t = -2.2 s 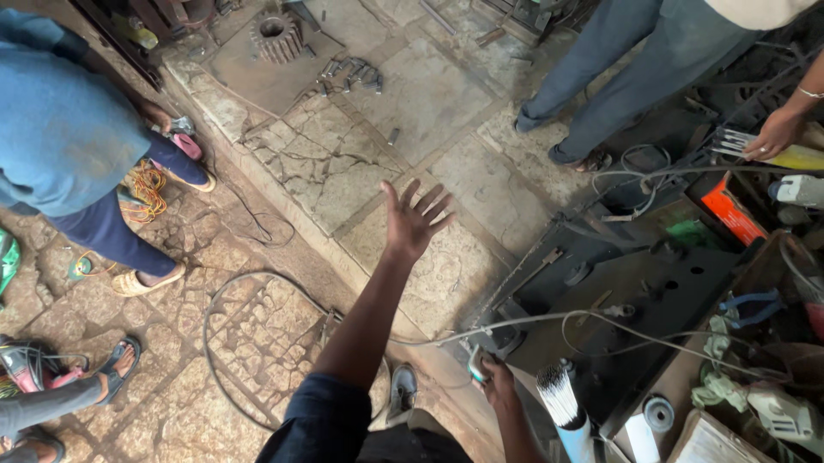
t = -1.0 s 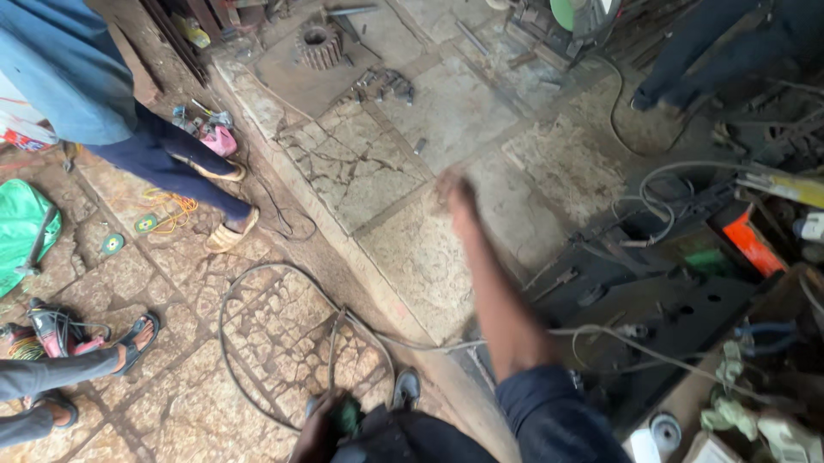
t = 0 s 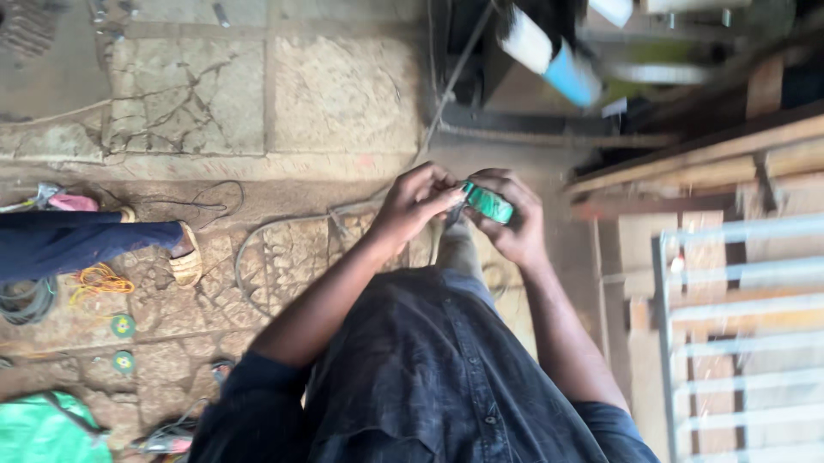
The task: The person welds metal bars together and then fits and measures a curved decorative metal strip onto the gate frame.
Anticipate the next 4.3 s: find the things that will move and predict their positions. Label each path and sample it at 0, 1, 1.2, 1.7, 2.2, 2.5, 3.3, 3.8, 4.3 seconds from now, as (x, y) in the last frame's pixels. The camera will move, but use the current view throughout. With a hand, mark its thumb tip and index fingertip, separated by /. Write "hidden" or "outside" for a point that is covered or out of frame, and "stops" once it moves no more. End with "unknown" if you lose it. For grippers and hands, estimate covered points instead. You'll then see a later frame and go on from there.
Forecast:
green tape measure: (488, 203) (653, 462) outside outside outside outside outside outside outside
curved metal strip: hidden (799, 462) (799, 462) (799, 462) (799, 462) (799, 462) outside stops
left hand: (455, 195)/(452, 191) (639, 432)/(641, 423) outside outside outside/(810, 458) outside outside outside outside
right hand: (468, 213)/(473, 181) (641, 462)/(679, 457) outside outside outside outside outside outside outside

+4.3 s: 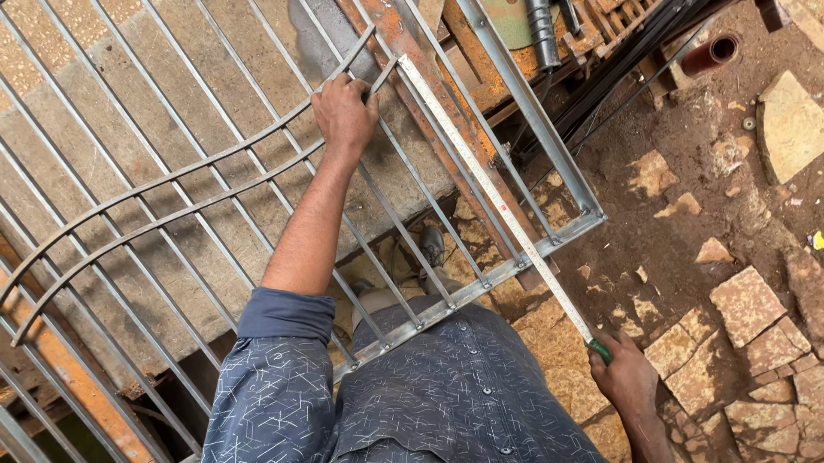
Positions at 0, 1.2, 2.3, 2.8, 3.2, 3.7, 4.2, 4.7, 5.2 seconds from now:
green tape measure: (600, 350) (580, 364) (479, 191) (468, 171) (511, 224) (517, 262) (460, 178) (461, 173) (450, 184)
curved metal strip: (188, 168) (188, 168) (185, 168) (181, 177) (185, 185) (186, 204) (177, 197) stops
curved metal strip: (206, 203) (214, 202) (188, 223) stops
left hand: (377, 100)/(366, 93) (364, 107)/(355, 100) (364, 94)/(342, 63) (371, 93)/(350, 60) (347, 108)/(326, 76) (337, 117)/(317, 90) (364, 118)/(350, 91) (365, 116)/(353, 91) (362, 108)/(353, 94)
right hand: (596, 357)/(599, 335) (574, 371)/(574, 346) (472, 193)/(476, 171) (458, 177)/(463, 154) (503, 230)/(505, 203) (507, 258)/(513, 231) (454, 186)/(460, 162) (456, 177)/(462, 155) (440, 186)/(441, 165)

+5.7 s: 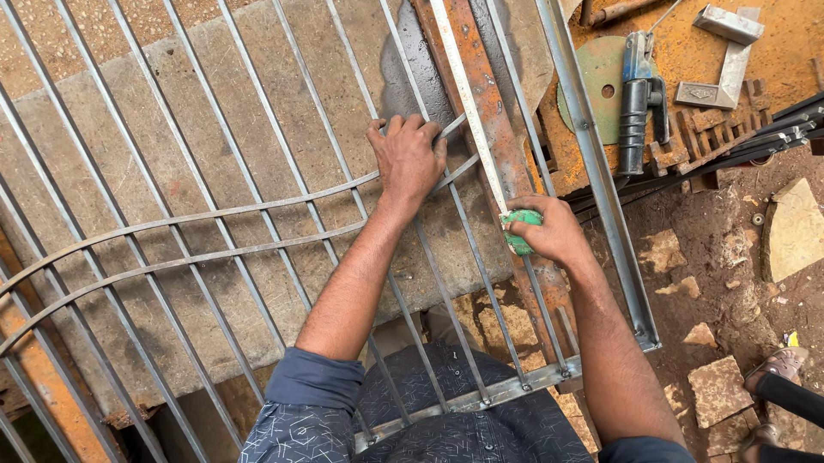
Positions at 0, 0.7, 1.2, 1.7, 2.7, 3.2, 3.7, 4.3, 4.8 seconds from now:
green tape measure: (520, 230) (669, 399) (672, 398) (690, 377) (717, 357) (329, 364) outside outside (8, 397)
curved metal strip: (232, 212) (221, 183) stops
left hand: (442, 143)/(435, 135) (438, 135)/(432, 127) (436, 135)/(431, 129) (438, 134)/(432, 127) (333, 184)/(319, 177) (315, 358)/(324, 343) (123, 462)/(134, 451) outside/(10, 460) outside
right hand: (509, 229)/(508, 207) (664, 398)/(664, 378) (665, 400)/(664, 382) (686, 385)/(680, 365) (695, 353)/(715, 336) (318, 374)/(299, 354) outside/(136, 433) (57, 416)/(38, 387) (16, 280)/outside

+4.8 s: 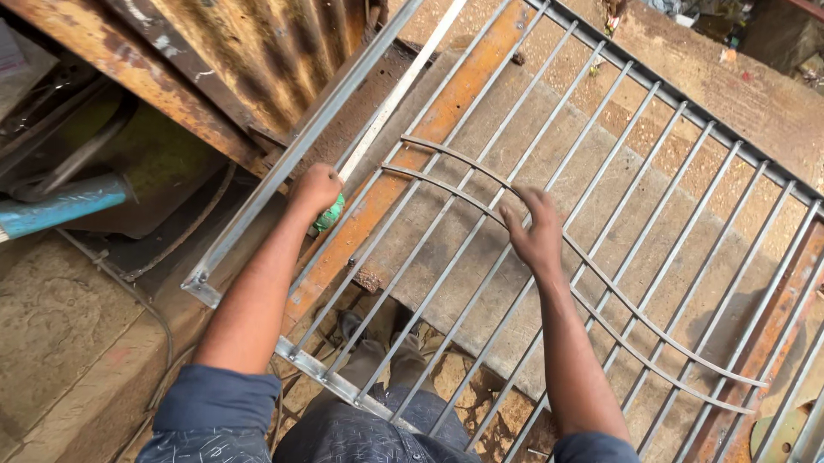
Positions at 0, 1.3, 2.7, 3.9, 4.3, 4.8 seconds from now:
green tape measure: (328, 213) (358, 180) (365, 180) (368, 182) (369, 184) (345, 231)
curved metal strip: (579, 252) (571, 219) (577, 218) (578, 214) (580, 214) (586, 211)
left hand: (338, 182)/(337, 185) (364, 155)/(359, 152) (370, 155)/(364, 154) (373, 157)/(367, 157) (373, 158)/(368, 157) (360, 206)/(362, 213)
right hand: (500, 212)/(511, 190) (451, 139)/(453, 121) (455, 128)/(457, 124) (458, 124)/(460, 121) (458, 126)/(460, 122) (457, 110)/(462, 91)

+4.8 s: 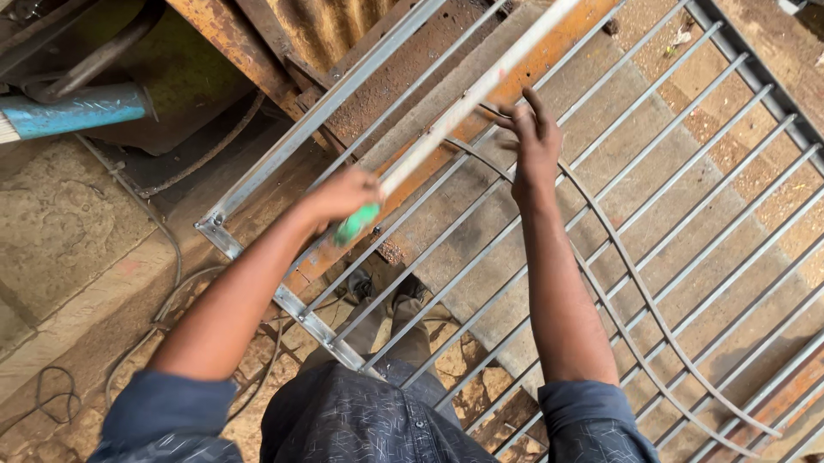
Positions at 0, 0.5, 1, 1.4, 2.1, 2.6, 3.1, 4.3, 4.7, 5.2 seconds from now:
green tape measure: (357, 221) (355, 247) (349, 241) (328, 226) (345, 239) (358, 231) (362, 231) (362, 230) (362, 231) (355, 241)
left hand: (378, 197)/(378, 204) (382, 255)/(382, 242) (377, 224)/(376, 218) (375, 222)/(368, 219) (373, 220)/(361, 219) (381, 209)/(367, 211) (382, 210)/(370, 204) (384, 212)/(371, 203) (385, 212)/(372, 203) (381, 219)/(363, 223)
right hand: (507, 113)/(515, 90) (545, 128)/(529, 132) (385, 222)/(385, 215) (466, 185)/(473, 176) (484, 159)/(494, 138) (481, 159)/(484, 150) (478, 162)/(482, 156) (483, 155)/(485, 151) stops

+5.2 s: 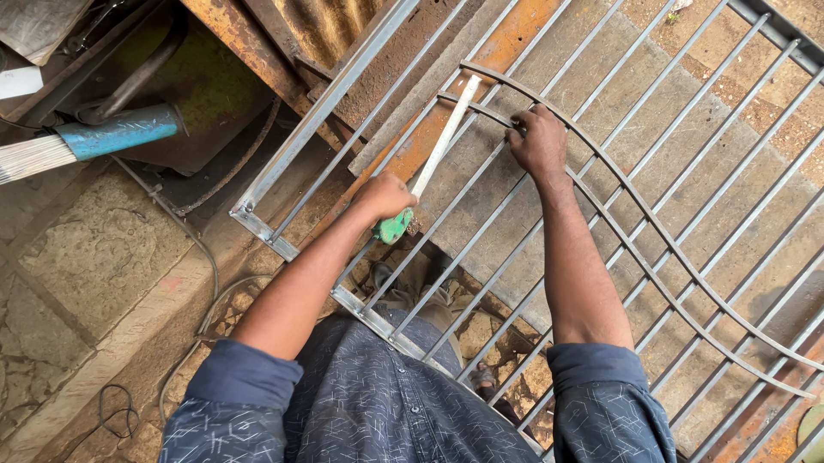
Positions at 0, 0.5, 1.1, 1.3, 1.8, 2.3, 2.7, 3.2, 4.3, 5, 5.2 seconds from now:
green tape measure: (393, 226) (391, 230) (370, 237) (381, 233) (385, 233) (388, 234) (381, 233) (363, 218) (350, 136) (354, 135) (358, 137)
curved metal strip: (646, 212) (646, 212) (646, 212) (646, 212) (646, 212) (646, 212) (646, 212) (646, 212) (644, 197) (644, 182) (645, 183)
left hand: (415, 202)/(399, 208) (418, 197)/(406, 196) (394, 214)/(380, 219) (405, 210)/(390, 215) (409, 209)/(394, 216) (411, 211)/(393, 219) (407, 208)/(392, 214) (392, 191)/(366, 187) (373, 121)/(355, 124) (380, 120)/(365, 128) (383, 122)/(366, 124)
right hand: (509, 131)/(515, 123) (437, 137)/(433, 149) (511, 129)/(518, 118) (512, 130)/(515, 122) (511, 130)/(514, 124) (511, 129)/(513, 123) (486, 116)/(484, 120) (478, 83)/(476, 98) (504, 86)/(510, 70) (502, 78)/(507, 62) (499, 79)/(505, 64)

